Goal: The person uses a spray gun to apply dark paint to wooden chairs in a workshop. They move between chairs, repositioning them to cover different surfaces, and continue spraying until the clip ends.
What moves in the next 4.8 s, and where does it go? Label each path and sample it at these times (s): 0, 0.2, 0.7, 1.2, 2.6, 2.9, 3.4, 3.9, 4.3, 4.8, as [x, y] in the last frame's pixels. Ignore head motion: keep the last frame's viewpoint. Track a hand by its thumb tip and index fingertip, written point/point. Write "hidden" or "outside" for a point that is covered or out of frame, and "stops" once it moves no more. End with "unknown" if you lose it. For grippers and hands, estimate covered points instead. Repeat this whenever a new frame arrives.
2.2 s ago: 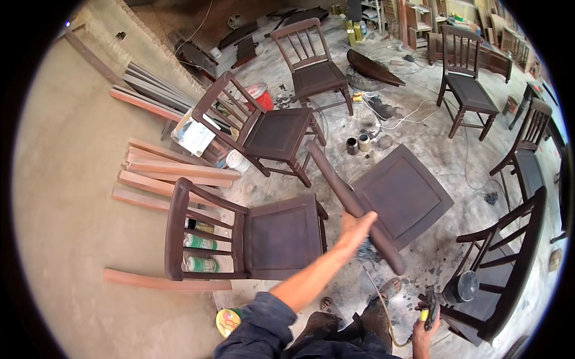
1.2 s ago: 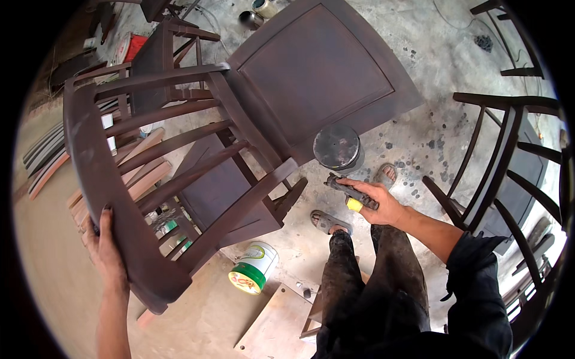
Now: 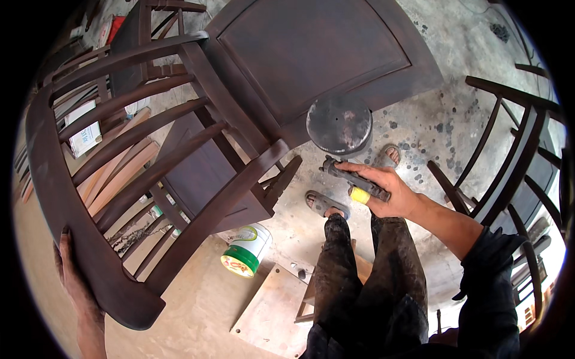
paint spray gun with black cup: [347, 162] [344, 158] [350, 168] [350, 168] [337, 179] [340, 164] [339, 165] [349, 168] [340, 152] [345, 158]
right hand: [356, 195]/[343, 170] [355, 191]/[342, 166] [361, 199]/[349, 173] [363, 200]/[347, 174] [357, 210]/[342, 189] [356, 199]/[338, 173] [356, 199]/[338, 172] [360, 200]/[346, 173] [353, 185]/[342, 168] [355, 193]/[341, 164]

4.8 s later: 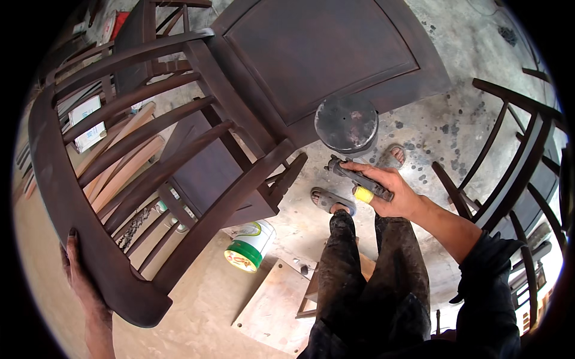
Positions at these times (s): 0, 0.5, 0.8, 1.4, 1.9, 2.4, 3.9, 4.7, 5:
dark brown wooden chair: [232, 114] [229, 113] [230, 112] [208, 98] [218, 87] [219, 89] stops
paint spray gun with black cup: [351, 161] [357, 174] [354, 165] [325, 65] [250, 11] [250, 25] [239, 19] [234, 20] [232, 17]
left hand: [67, 237]/[74, 225] [68, 237]/[75, 225] [69, 235]/[76, 224] [83, 241]/[85, 227] [110, 259]/[98, 251] [111, 261]/[97, 255] stops
right hand: [359, 195]/[347, 166] [365, 203]/[353, 180] [362, 197]/[350, 173] [317, 111]/[312, 79] [245, 41]/[242, 18] [244, 53]/[242, 33] [235, 47]/[233, 29] [234, 48]/[232, 30] [234, 44]/[229, 25]

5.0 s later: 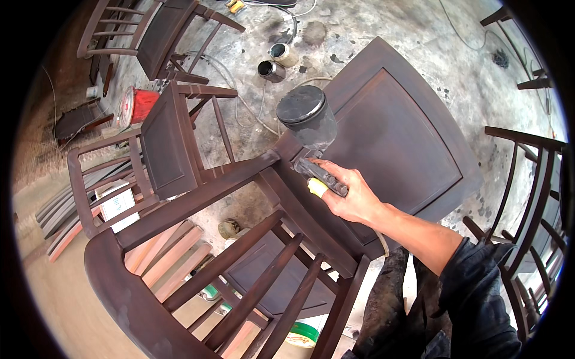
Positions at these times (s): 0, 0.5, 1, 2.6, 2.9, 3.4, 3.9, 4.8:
dark brown wooden chair: [301, 223] [302, 223] [302, 223] [299, 222] [298, 222] [301, 222] [298, 223] [310, 245]
paint spray gun with black cup: [312, 153] [315, 152] [323, 162] [309, 152] [308, 155] [315, 161] [324, 166] [407, 227]
beige air hose: [280, 121] [280, 121] [284, 102] [381, 243] [381, 245] [385, 247] [282, 103] [302, 114]
right hand: [322, 188]/[310, 162] [326, 189]/[313, 162] [327, 197]/[317, 171] [315, 188]/[306, 162] [316, 191]/[304, 165] [323, 199]/[310, 173] [330, 201]/[319, 175] [395, 265]/[396, 235]

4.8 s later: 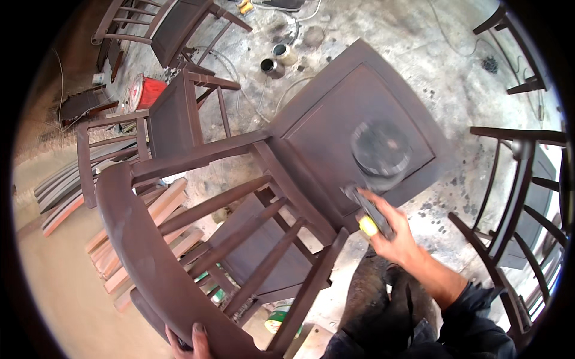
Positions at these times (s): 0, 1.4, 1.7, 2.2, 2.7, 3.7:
dark brown wooden chair: [287, 196] [317, 147] stops
blue-grey rag: hidden [388, 302] [305, 325] outside [551, 221] hidden
beige air hose: [286, 92] outside outside hidden hidden [525, 326]
left hand: [203, 333]/[181, 315] [383, 283]/[395, 287] [286, 316]/[296, 304] unknown

